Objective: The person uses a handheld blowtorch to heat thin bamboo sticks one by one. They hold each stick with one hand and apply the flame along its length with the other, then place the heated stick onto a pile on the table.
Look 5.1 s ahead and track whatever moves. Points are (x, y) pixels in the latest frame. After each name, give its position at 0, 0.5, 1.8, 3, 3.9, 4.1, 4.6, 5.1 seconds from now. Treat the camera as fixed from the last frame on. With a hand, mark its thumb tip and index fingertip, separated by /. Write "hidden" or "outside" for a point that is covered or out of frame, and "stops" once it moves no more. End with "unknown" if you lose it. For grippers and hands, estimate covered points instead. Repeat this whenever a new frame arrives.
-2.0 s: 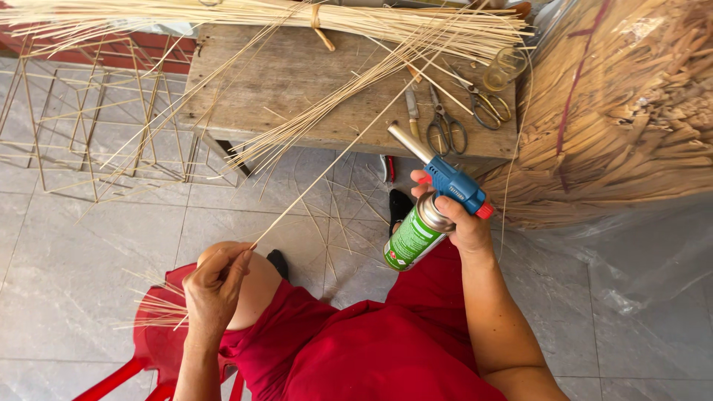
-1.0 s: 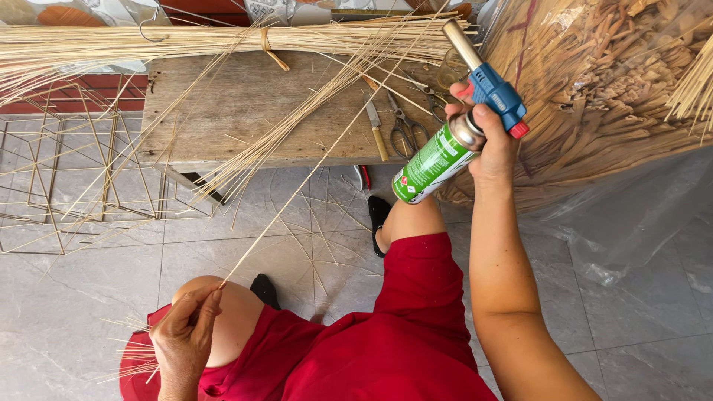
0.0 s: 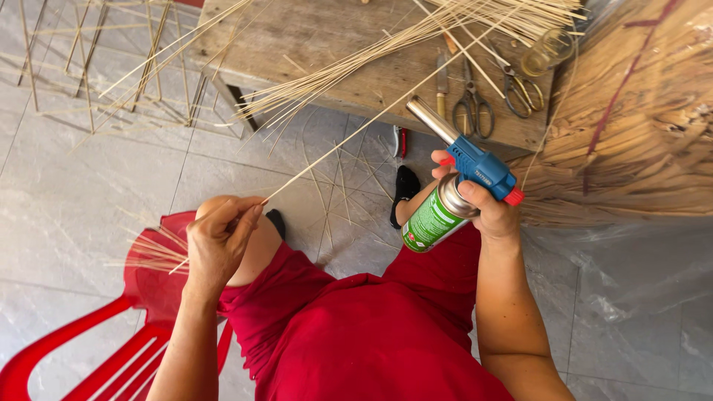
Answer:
blue blowtorch with green gas canister: (457, 194) (421, 223) (407, 228) (424, 190) (415, 185) (414, 186) (408, 182) (408, 180)
thin bamboo stick: (368, 124) (397, 113) (358, 115) (224, 64) (245, 45) stops
thin bamboo stick: hidden hidden hidden hidden hidden hidden (370, 62) (375, 19)
left hand: (258, 207)/(259, 200) (292, 189)/(292, 182) (299, 194)/(308, 188) (219, 148)/(229, 145) (167, 96)/(162, 84) (195, 78)/(194, 66) (332, 78)/(326, 76) (315, 39)/(309, 43)
right hand: (465, 186)/(454, 154) (424, 218)/(409, 191) (410, 225)/(394, 188) (428, 178)/(420, 151) (416, 175)/(409, 155) (414, 175)/(408, 156) (405, 173)/(399, 154) (405, 170)/(399, 153)

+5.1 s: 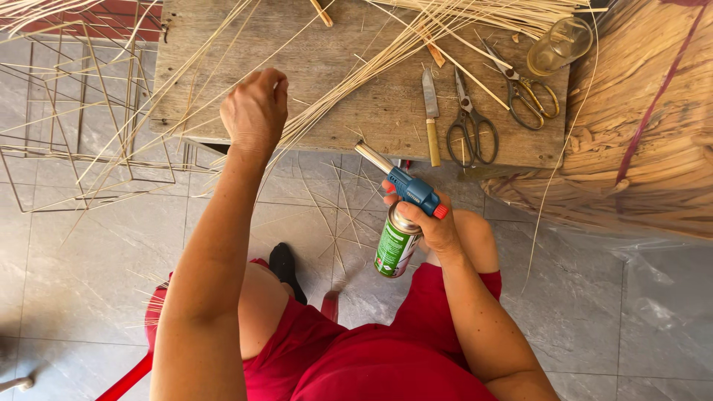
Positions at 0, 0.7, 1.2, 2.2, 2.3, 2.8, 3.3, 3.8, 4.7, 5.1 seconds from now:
blue blowtorch with green gas canister: (407, 216) (416, 225) (392, 281) (446, 234) (454, 228) (478, 205) (449, 238) (454, 228) (532, 144) (552, 116)
thin bamboo stick: (345, 39) (337, 96) (338, 166) (337, 181) (337, 179) (338, 187) (337, 184) (335, 185) (343, 180) (344, 182)
left hand: (283, 75)/(277, 81) (253, 194)/(256, 191) (261, 255)/(261, 245) (240, 285)/(241, 279) (239, 286)/(240, 279) (239, 290)/(238, 284) (238, 290)/(236, 283) (238, 288)/(237, 281) (228, 298)/(227, 288) (229, 300)/(227, 290)
right hand: (401, 206)/(393, 185) (418, 213)/(408, 185) (390, 280)/(375, 238) (453, 228)/(445, 184) (461, 217)/(455, 173) (491, 190)/(490, 149) (453, 231)/(440, 190) (461, 217)/(451, 175) (552, 122)/(550, 87) (576, 86)/(574, 56)

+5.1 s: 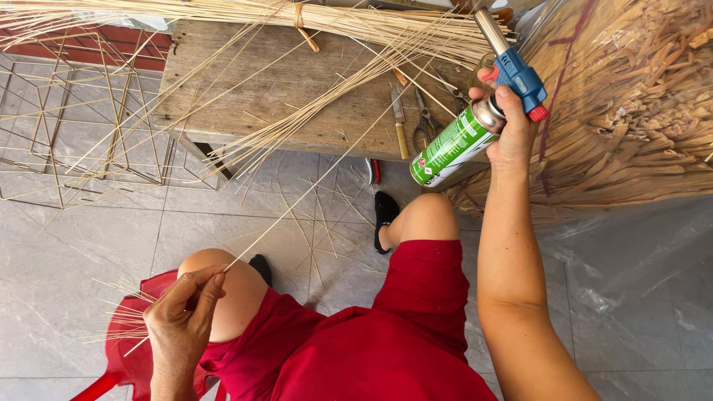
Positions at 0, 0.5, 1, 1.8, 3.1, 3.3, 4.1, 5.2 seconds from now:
blue blowtorch with green gas canister: (489, 114) (479, 124) (461, 153) (356, 221) (352, 257) (359, 237) (373, 254) (373, 221)
thin bamboo stick: (331, 168) (326, 170) (323, 171) (351, 151) (358, 165) (350, 170) (304, 167) (229, 80)
left hand: (220, 277)/(218, 268) (220, 276)/(220, 267) (229, 267)/(227, 263) (310, 232)/(308, 221) (306, 254)/(308, 239) (293, 261)/(294, 248) (268, 251)/(271, 246) (170, 135)/(163, 118)
right hand: (503, 89)/(499, 71) (488, 101)/(486, 82) (469, 133)/(464, 110) (352, 213)/(337, 182) (351, 254)/(334, 218) (356, 230)/(343, 197) (372, 250)/(356, 216) (368, 216)/(358, 196)

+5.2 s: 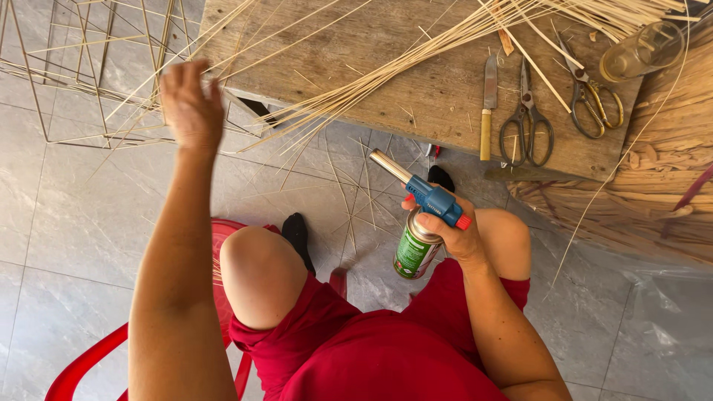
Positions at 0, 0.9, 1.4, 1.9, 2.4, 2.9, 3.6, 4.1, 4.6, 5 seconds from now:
blue blowtorch with green gas canister: (424, 224) (424, 222) (430, 218) (420, 260) (446, 260) (430, 332) (462, 305) (479, 285) (452, 254) (409, 287)
thin bamboo stick: hidden (408, 40) (383, 12) (458, 154) (413, 212) (402, 191) (398, 194) (394, 206) (396, 235) (442, 177)
left hand: (213, 79)/(206, 60) (363, 49)/(356, 52) (334, 54)/(342, 44) (375, 231)/(376, 223) (325, 274)/(330, 269) (322, 273)/(326, 268) (310, 285)/(314, 279) (302, 295)/(305, 292) (302, 312)/(305, 310) (359, 268)/(361, 252)
right hand: (420, 219)/(413, 189) (416, 215)/(411, 188) (426, 210)/(421, 180) (422, 257)/(410, 209) (452, 254)/(444, 210) (428, 338)/(414, 289) (466, 308)/(455, 259) (487, 287)/(480, 226) (457, 252)/(443, 192) (404, 289)/(396, 224)

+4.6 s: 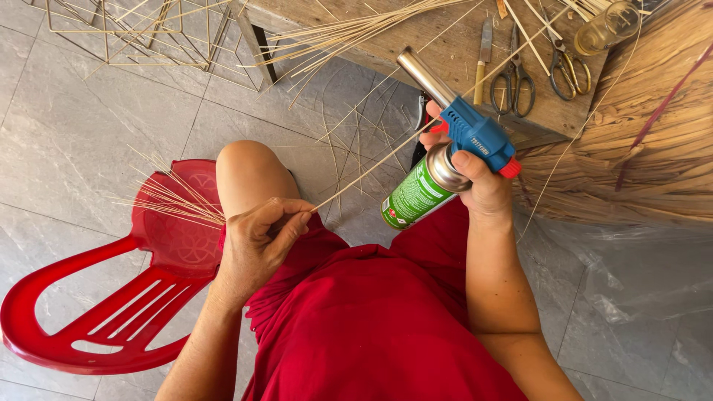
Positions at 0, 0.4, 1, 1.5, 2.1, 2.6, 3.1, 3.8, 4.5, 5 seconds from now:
blue blowtorch with green gas canister: (450, 166) (409, 193) (457, 209) (482, 187) (495, 169) (434, 160) (438, 192) (472, 172) (493, 154) (486, 158)
thin bamboo stick: (401, 146) (450, 88) (416, 98) (392, 119) (380, 131) (368, 155) (366, 117) (355, 132) (350, 137) (345, 137)
left hand: (305, 215)/(307, 215) (363, 177)/(365, 165) (325, 180)/(328, 174) (311, 194)/(313, 189) (304, 201)/(307, 191) (308, 212)/(312, 204) (317, 171)/(321, 162) (302, 187)/(306, 177) (295, 193)/(300, 183) (293, 191)/(298, 182)
right hand: (458, 157)/(446, 111) (407, 190)/(402, 136) (459, 208)/(455, 163) (490, 185)/(485, 141) (507, 159)/(505, 110) (438, 155)/(428, 116) (439, 192)/(421, 133) (478, 166)/(475, 125) (504, 143)/(505, 97) (495, 148)/(493, 106)

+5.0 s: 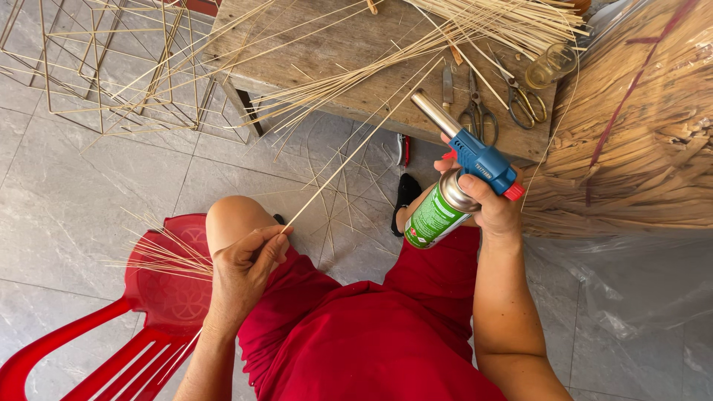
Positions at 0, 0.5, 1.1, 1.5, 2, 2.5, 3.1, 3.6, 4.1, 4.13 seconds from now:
blue blowtorch with green gas canister: (460, 189) (461, 183) (451, 175) (427, 174) (435, 178) (441, 176) (435, 220) (431, 221) (431, 211) (431, 209)
thin bamboo stick: (329, 182) (328, 182) (268, 180) (265, 34) (283, 47) (283, 47) hidden hidden hidden hidden
thin bamboo stick: (371, 118) (371, 118) (371, 118) (371, 118) (371, 118) (391, 98) (360, 137) (339, 154) stops
left hand: (282, 238)/(287, 228) (281, 237)/(285, 229) (254, 195)/(258, 183) (264, 32)/(265, 31) (358, 121)/(347, 120) (345, 134)/(343, 136) (288, 204)/(288, 198) (269, 223)/(269, 219) stops
right hand: (466, 180)/(460, 143) (467, 171)/(463, 137) (458, 162)/(450, 133) (428, 164)/(421, 143) (436, 169)/(431, 147) (446, 162)/(441, 141) (440, 212)/(430, 183) (433, 212)/(424, 180) (432, 201)/(425, 171) (434, 200)/(426, 168)

